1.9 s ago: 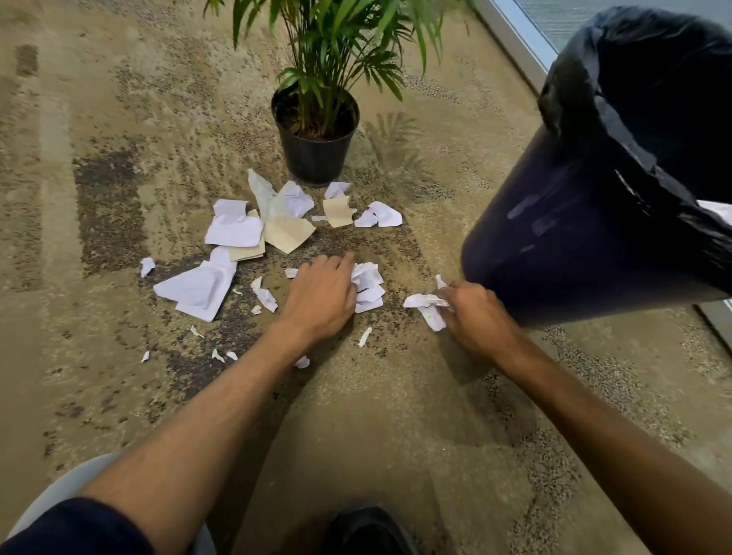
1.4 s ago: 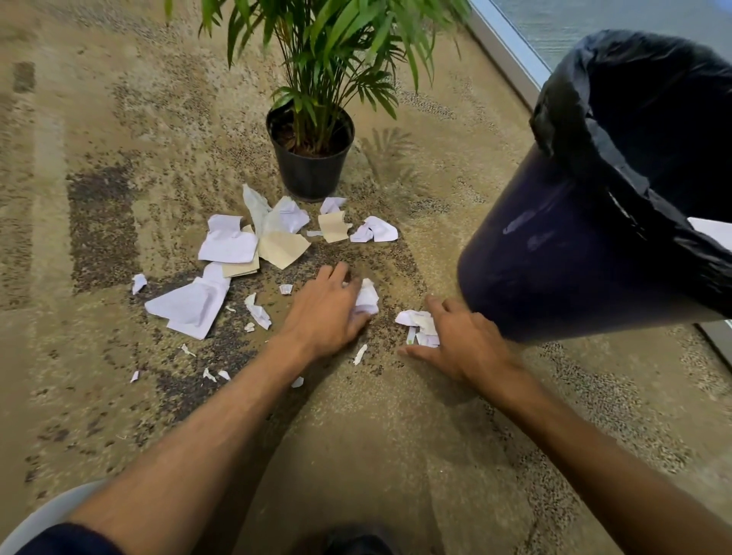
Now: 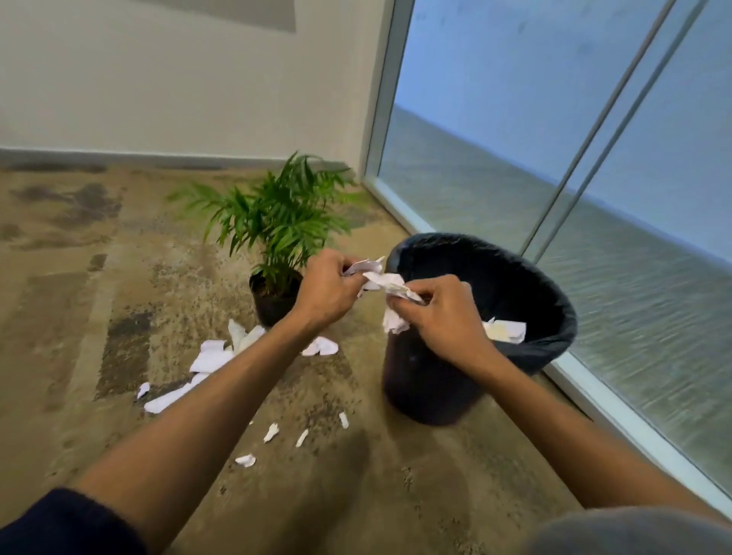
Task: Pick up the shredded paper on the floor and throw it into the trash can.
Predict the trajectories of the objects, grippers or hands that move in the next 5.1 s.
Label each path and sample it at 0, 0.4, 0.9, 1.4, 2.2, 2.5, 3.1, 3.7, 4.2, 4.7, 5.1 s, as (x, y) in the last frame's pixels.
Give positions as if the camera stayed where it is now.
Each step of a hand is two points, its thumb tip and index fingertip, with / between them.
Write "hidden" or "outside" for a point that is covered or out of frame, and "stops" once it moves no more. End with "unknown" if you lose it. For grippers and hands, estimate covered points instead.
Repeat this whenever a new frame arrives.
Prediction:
white paper scraps: (364, 269) (478, 275) (466, 322) (478, 312) hidden hidden hidden hidden hidden hidden hidden
crumpled white paper scraps: (393, 298) (494, 286) (491, 322) (492, 317) hidden hidden hidden hidden hidden hidden hidden
bunch of large white paper pieces: (177, 392) (177, 392) (177, 392) (177, 392) (179, 379) (203, 379) (210, 375) (222, 375) (222, 374) (222, 378) (207, 390)
bunch of cream and white paper pieces: (244, 336) (244, 336) (244, 336) (244, 336) (244, 349) (242, 363) (267, 397) (267, 397) (267, 397) (255, 408) (256, 417)
left hand: (380, 267)/(372, 282) (460, 284)/(462, 282) (475, 313)/(469, 311) (361, 294)/(371, 275) (225, 386)/(196, 364) (224, 391)/(204, 372) (210, 379)/(177, 364) (226, 377)/(199, 358) (231, 379)/(201, 354) (233, 374)/(230, 353) (209, 401)/(198, 374)
right hand: (400, 294)/(411, 316) (485, 294)/(497, 310) (486, 325)/(478, 301) (371, 286)/(372, 287) (225, 356)/(227, 323) (230, 380)/(232, 357) (270, 339)/(280, 325) (300, 340)/(293, 336) (308, 335)/(322, 327) (258, 392)/(261, 375) (276, 381)/(287, 369)

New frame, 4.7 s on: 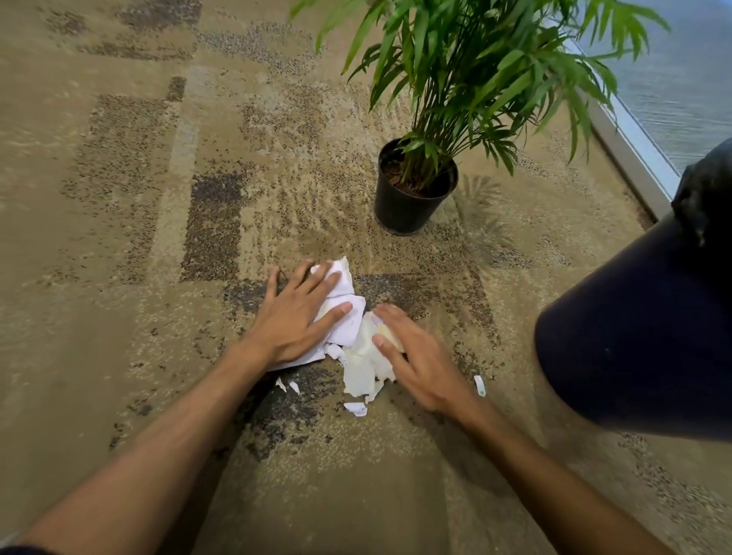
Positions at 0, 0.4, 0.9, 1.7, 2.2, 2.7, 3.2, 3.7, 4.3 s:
bunch of large white paper pieces: (337, 315) (329, 358) (322, 340) (324, 325) (314, 327) (311, 328) (317, 336) (312, 323) (287, 285)
bunch of cream and white paper pieces: (369, 355) (374, 372) (371, 368) (380, 322) (380, 339) (383, 323) (304, 292) (314, 296) (360, 255)
left hand: (346, 303)/(337, 263) (319, 346)/(302, 294) (304, 353)/(303, 322) (286, 329)/(284, 334) (265, 320)/(266, 315) (281, 322)/(290, 300) (327, 354)/(310, 319) (298, 325)/(299, 310) (280, 299)/(278, 278)
right hand: (376, 336)/(375, 305) (407, 332)/(417, 312) (390, 354)/(391, 364) (399, 321)/(393, 314) (378, 357)/(383, 307) (407, 328)/(390, 313) (331, 289)/(308, 268) (343, 307)/(314, 281) (377, 258)/(361, 242)

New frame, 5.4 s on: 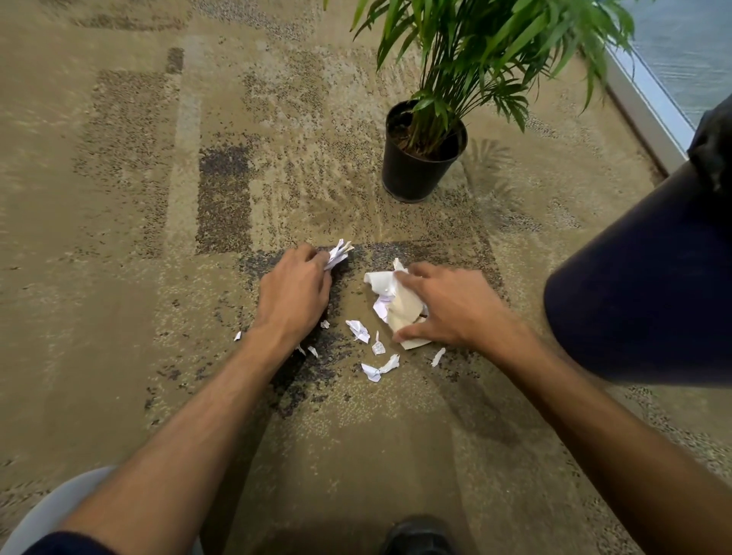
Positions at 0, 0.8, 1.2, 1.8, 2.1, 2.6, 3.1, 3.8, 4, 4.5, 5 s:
bunch of large white paper pieces: (337, 254) (338, 253) (337, 256) (341, 256) (349, 258) (471, 190) outside outside outside outside hidden
bunch of cream and white paper pieces: (397, 300) (387, 295) (396, 286) (386, 295) (389, 295) (564, 213) outside outside outside stops
left hand: (326, 269)/(324, 255) (330, 263)/(330, 251) (330, 266)/(328, 254) (333, 265)/(330, 251) (343, 269)/(342, 263) (476, 202)/(464, 222) outside outside outside (569, 258)/(559, 218) (400, 372)/(383, 349)
right hand: (389, 331)/(391, 260) (390, 300)/(387, 285) (418, 290)/(409, 279) (384, 314)/(397, 282) (411, 294)/(406, 304) (557, 231)/(576, 261) outside outside outside (676, 249)/(645, 224) (487, 345)/(494, 343)

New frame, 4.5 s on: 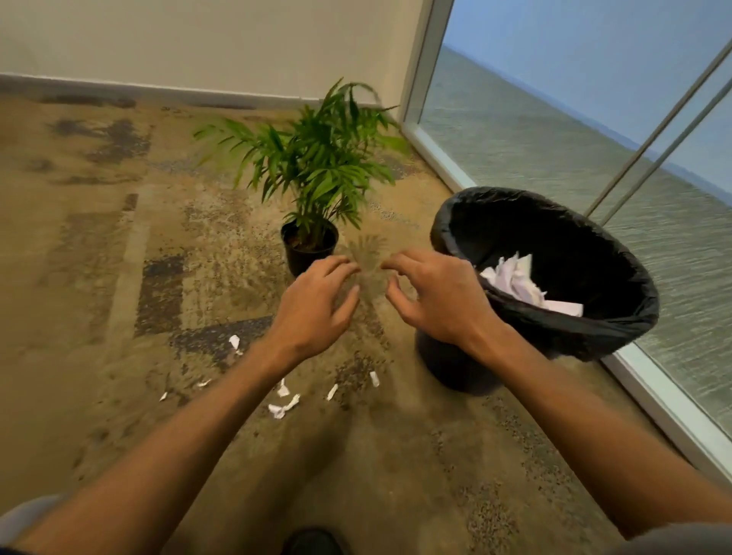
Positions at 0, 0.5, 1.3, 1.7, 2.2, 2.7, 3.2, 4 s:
small white paper shreds: (282, 407) (282, 401) (278, 384) (278, 383) (260, 369) (213, 351) (233, 355) (231, 342)
small white paper bits: (374, 379) (370, 378) (331, 392) (323, 395) (308, 336) (288, 352) (279, 381) (356, 332)
left hand: (351, 295)/(350, 276) (291, 406)/(280, 391) (273, 381)/(272, 379) (286, 390)/(284, 370) (256, 366)/(263, 363) (220, 352)/(223, 348) (245, 353)/(234, 327) (228, 343)/(233, 339)
right hand: (386, 282)/(379, 272) (364, 378)/(372, 378) (333, 388)/(327, 383) (317, 398)/(316, 390) (307, 331)/(309, 328) (289, 349)/(288, 348) (281, 381)/(279, 375) (357, 333)/(356, 328)

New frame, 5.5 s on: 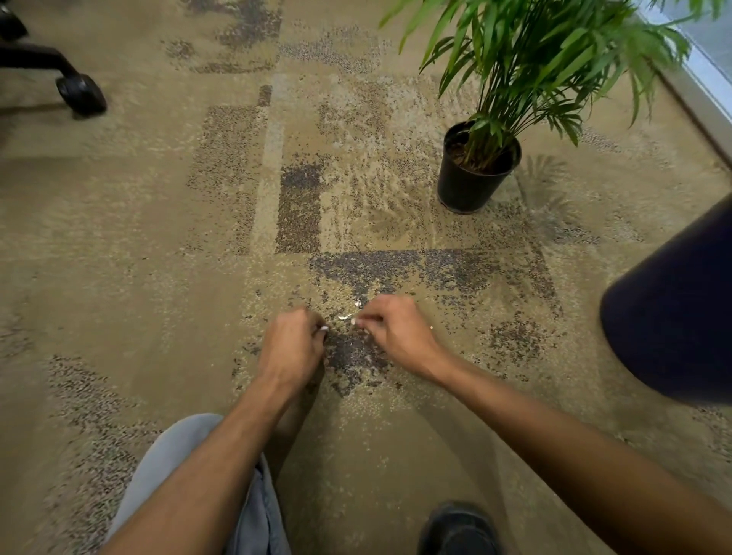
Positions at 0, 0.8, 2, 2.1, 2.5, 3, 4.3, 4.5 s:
small white paper shreds: (324, 330) (340, 319) (309, 317) (309, 319) (324, 316) (333, 323) (372, 300) (416, 284)
small white paper bits: (353, 320) (409, 301) (364, 319) (361, 312) (415, 313) (422, 314) (426, 293) (478, 257)
left hand: (321, 328)/(328, 324) (331, 312)/(344, 306) (311, 319)/(309, 306) (308, 319)/(312, 309) (318, 315)/(326, 308) (325, 319)/(333, 318) (374, 302)/(374, 293) (423, 285)/(422, 278)
right hand: (362, 318)/(356, 317) (413, 298)/(411, 293) (360, 320)/(360, 307) (363, 318)/(363, 318) (409, 295)/(405, 290) (421, 315)/(417, 320) (420, 270)/(418, 266) (469, 228)/(470, 227)

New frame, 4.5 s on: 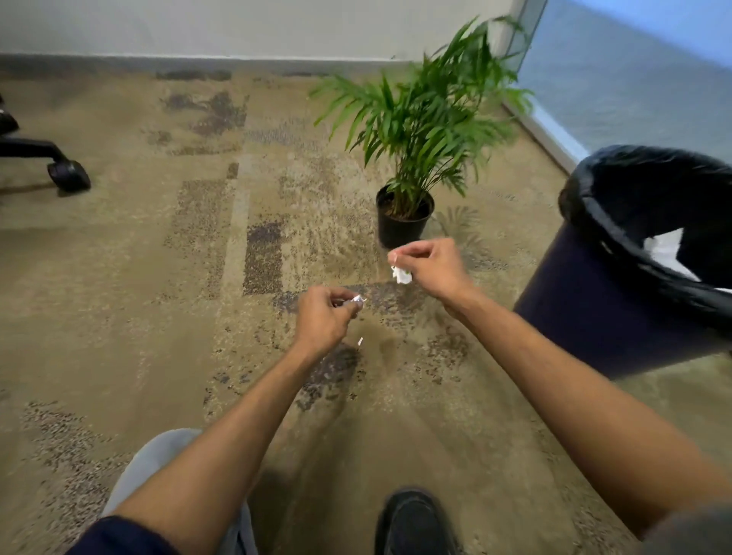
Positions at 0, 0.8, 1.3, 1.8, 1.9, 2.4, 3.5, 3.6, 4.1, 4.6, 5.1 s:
small white paper bits: (400, 274) (685, 244) hidden hidden hidden hidden hidden hidden hidden hidden hidden
tiny white paper sliver: (360, 341) (360, 341) (360, 341) (360, 341) (360, 341) (360, 341) (366, 328) (371, 317) (556, 207) (681, 239) hidden
left hand: (363, 299)/(363, 295) (678, 241)/(673, 234) (668, 283)/(652, 279) (650, 194)/(659, 196) (623, 187)/(630, 186) (380, 287)/(374, 273) (344, 311)/(336, 288) (349, 307)/(341, 287) (363, 332)/(359, 304) (368, 331)/(364, 306) (379, 332)/(374, 310)
right hand: (391, 253)/(391, 252) (698, 242)/(686, 243) (691, 274)/(685, 264) (711, 230)/(699, 215) (707, 223)/(702, 202) (457, 239)/(457, 232) (369, 324)/(367, 325) (374, 313)/(372, 313) (559, 205)/(561, 208) (685, 252)/(687, 256) (668, 187)/(667, 185)

